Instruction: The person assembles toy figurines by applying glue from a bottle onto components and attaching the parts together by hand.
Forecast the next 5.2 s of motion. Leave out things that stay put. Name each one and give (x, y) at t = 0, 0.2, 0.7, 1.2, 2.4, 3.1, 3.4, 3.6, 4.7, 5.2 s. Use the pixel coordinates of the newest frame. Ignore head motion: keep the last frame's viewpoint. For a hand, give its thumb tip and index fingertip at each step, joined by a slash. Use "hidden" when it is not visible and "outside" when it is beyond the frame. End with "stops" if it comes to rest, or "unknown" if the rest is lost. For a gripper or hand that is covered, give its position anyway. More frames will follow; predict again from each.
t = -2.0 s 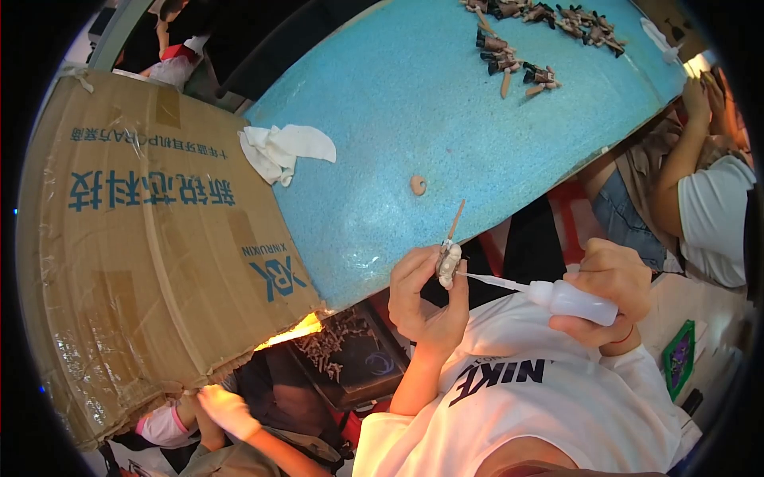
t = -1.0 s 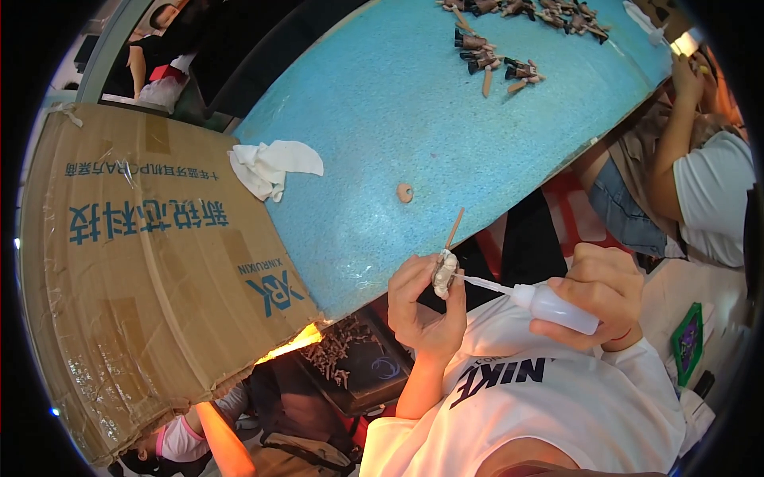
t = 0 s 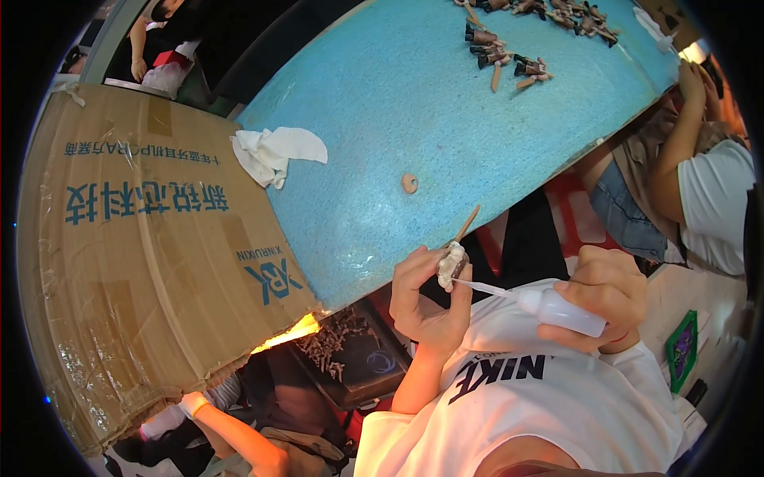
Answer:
translucent glue bottle: (561, 312) (557, 311) (568, 304) (568, 303) (427, 114) stops
toy figurine with sword: (452, 265) (453, 265) (453, 267) (453, 269) (394, 265) (407, 261) (422, 260) (426, 262) (439, 257) (451, 263)
small beige collar piece: (409, 184) (409, 184) (409, 184) (409, 184) (409, 184) (440, 215) (443, 262) (446, 267) (463, 271) (479, 280)
left hand: (464, 269)/(436, 260) (465, 269)/(437, 260) (461, 270)/(437, 263) (461, 274)/(438, 265) (401, 271)/(387, 263) (416, 263)/(395, 261) (425, 267)/(409, 263) (429, 267)/(414, 265) (444, 279)/(434, 254) (459, 285)/(449, 261)
right hand: (531, 331)/(559, 291) (526, 329)/(555, 292) (538, 327)/(567, 286) (540, 324)/(569, 285) (432, 133)/(417, 92) (443, 223)/(437, 216) (456, 260)/(446, 255) (456, 264)/(455, 265) (467, 270)/(453, 248) (479, 274)/(470, 252)

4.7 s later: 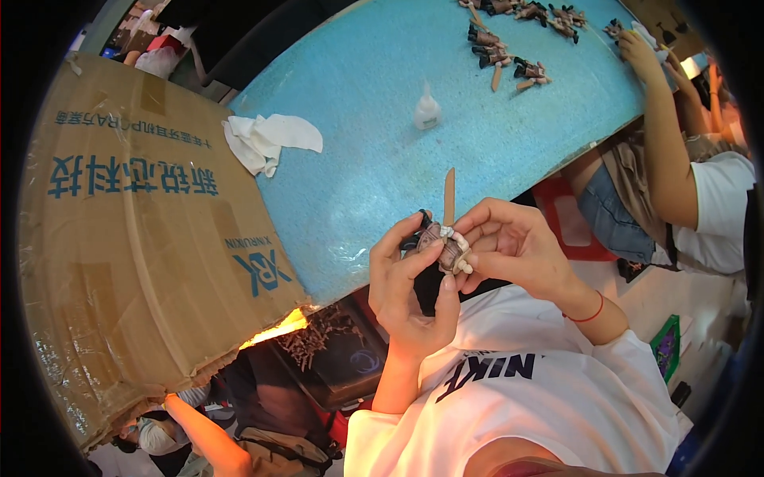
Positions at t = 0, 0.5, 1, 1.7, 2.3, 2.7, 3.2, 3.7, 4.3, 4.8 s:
toy figurine with sword: (441, 247) (454, 253) (463, 250) (444, 231) (461, 242) (467, 249) (473, 254) (485, 257) (490, 254) (495, 251)
small beige collar piece: (464, 262) (481, 271) (485, 274) (444, 249) hidden hidden hidden hidden hidden hidden
left hand: (443, 270)/(436, 244) (460, 276)/(453, 250) (473, 271)/(457, 245) (433, 249)/(428, 216) (412, 250)/(450, 222) (414, 254)/(450, 231) (488, 278)/(458, 222) (495, 273)/(471, 224) (489, 268)/(478, 222) (499, 267)/(489, 222)
right hand: (468, 261)/(454, 238) (482, 264)/(472, 242) (485, 271)/(482, 244) (477, 242)/(472, 217) (482, 262)/(486, 223) (486, 272)/(493, 232) (505, 270)/(508, 179) (506, 274)/(482, 204) (504, 269)/(479, 205) (510, 260)/(483, 200)

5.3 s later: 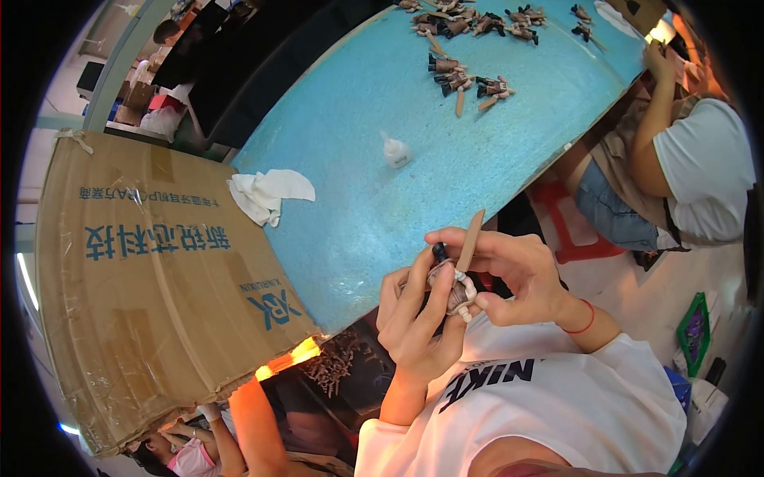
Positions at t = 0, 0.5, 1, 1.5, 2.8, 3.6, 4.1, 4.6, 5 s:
toy figurine with sword: (455, 289) (450, 290) (446, 286) (436, 275) (292, 220) stops
toy figurine with sword: (493, 88) (493, 88) (493, 88) (493, 88) (501, 119) (467, 143) (469, 153) (474, 229) (417, 268)
left hand: (456, 304)/(449, 264) (466, 301)/(441, 261) (390, 309)/(443, 259) (383, 280)/(430, 248) (325, 356)/(330, 361) (239, 308)/(231, 301) (232, 331)/(227, 327) (384, 237)/(390, 228) (413, 274)/(413, 253)
right hand: (478, 301)/(443, 237) (473, 305)/(446, 225) (493, 281)/(489, 192) (489, 264)/(477, 191) (518, 127)/(511, 110) (488, 146)/(474, 130) (489, 160)/(477, 142) (493, 233)/(477, 181) (459, 230)/(430, 180)

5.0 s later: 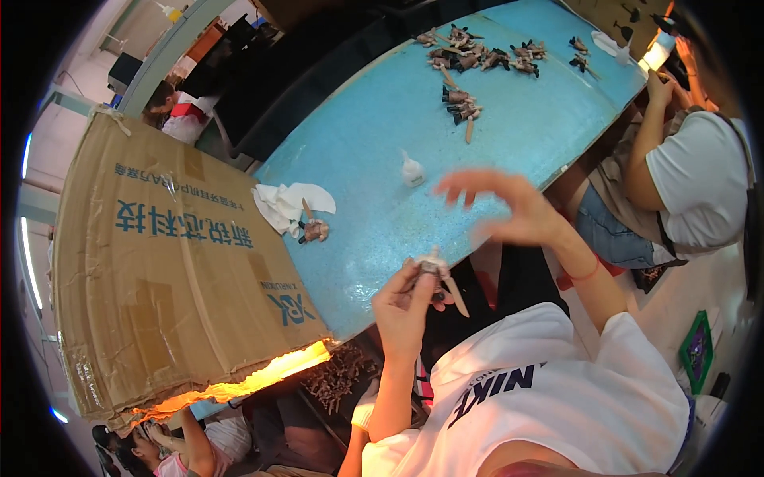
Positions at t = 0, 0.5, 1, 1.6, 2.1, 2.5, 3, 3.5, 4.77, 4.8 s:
translucent glue bottle: (412, 172) (457, 205) (510, 300) (504, 304) (504, 309) (513, 304) (508, 307) (514, 305) (511, 316) (511, 315)
toy figurine with sword: (432, 272) (398, 288) (401, 292) (404, 291) (405, 294) (404, 299) (409, 299) stops
left hand: (428, 278)/(428, 261) (412, 291)/(392, 285) (412, 291)/(390, 289) (415, 293)/(394, 288) (415, 294)/(393, 290) (421, 297)/(395, 296) (422, 298)/(401, 301) (424, 301)/(405, 304) (430, 301)/(409, 301) (430, 301)/(409, 301)
right hand: (471, 235)/(447, 191) (451, 227)/(452, 205) (492, 325)/(503, 288) (487, 324)/(500, 288) (488, 330)/(499, 293) (493, 330)/(508, 291) (489, 328)/(504, 293) (495, 327)/(510, 292) (494, 336)/(508, 301) (495, 336)/(508, 301)

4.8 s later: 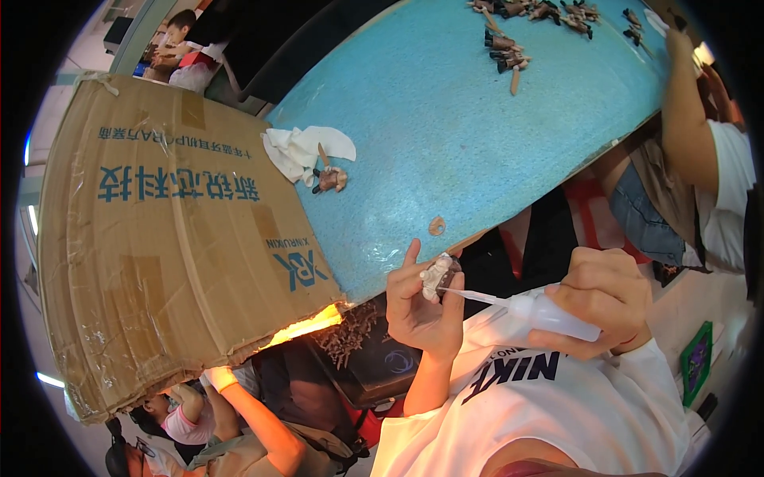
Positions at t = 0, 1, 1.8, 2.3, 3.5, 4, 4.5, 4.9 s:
translucent glue bottle: (555, 317) (526, 144) (491, 131) stops
toy figurine with sword: (439, 277) (349, 279) (380, 274) (424, 269) (447, 259) (454, 267) stops
small beige collar piece: (437, 225) (437, 225) (444, 222) (445, 280) (463, 270) (471, 281) stops
left hand: (457, 274)/(433, 274) (356, 280)/(343, 274) (394, 271)/(366, 270) (419, 270)/(407, 269) (450, 286)/(433, 253) (461, 287)/(438, 255) stops
right hand: (528, 331)/(552, 296) (518, 161)/(523, 137) (446, 231)/(444, 221) (462, 274)/(450, 262) (472, 266)/(464, 245) (478, 272)/(475, 248) (476, 276)/(470, 237) (477, 278)/(466, 242)

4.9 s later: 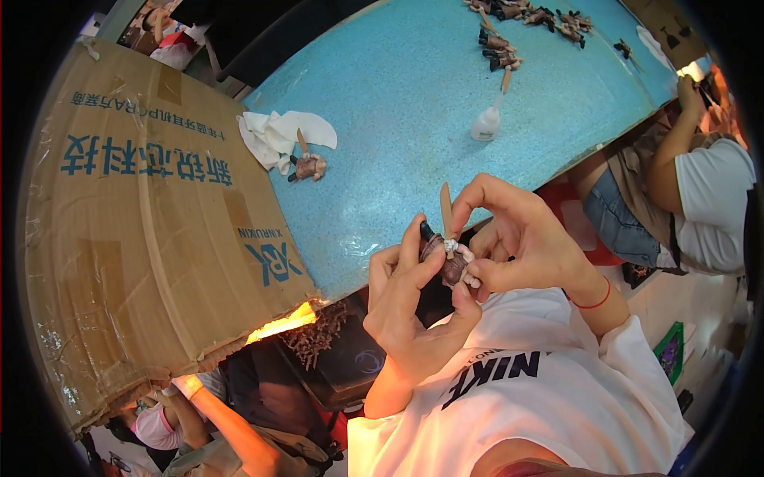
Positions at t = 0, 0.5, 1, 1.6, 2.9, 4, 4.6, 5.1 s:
toy figurine with sword: (451, 261) (444, 252) (433, 255) (446, 272) (464, 258) (473, 251) (485, 253) (483, 255)
small beige collar piece: (470, 277) (458, 268) hidden hidden hidden hidden hidden hidden
left hand: (457, 282)/(437, 250) (449, 277)/(430, 237) (390, 274)/(424, 240) (407, 298)/(437, 258) (471, 272)/(452, 228) (479, 266)/(465, 220) (483, 268)/(473, 222) (483, 269)/(475, 222)
right hand: (473, 271)/(462, 232) (468, 260)/(451, 208) (467, 278)/(463, 245) (477, 279)/(475, 260) (485, 264)/(458, 232) (493, 258)/(479, 212) (503, 254)/(493, 194) (503, 259)/(494, 197)

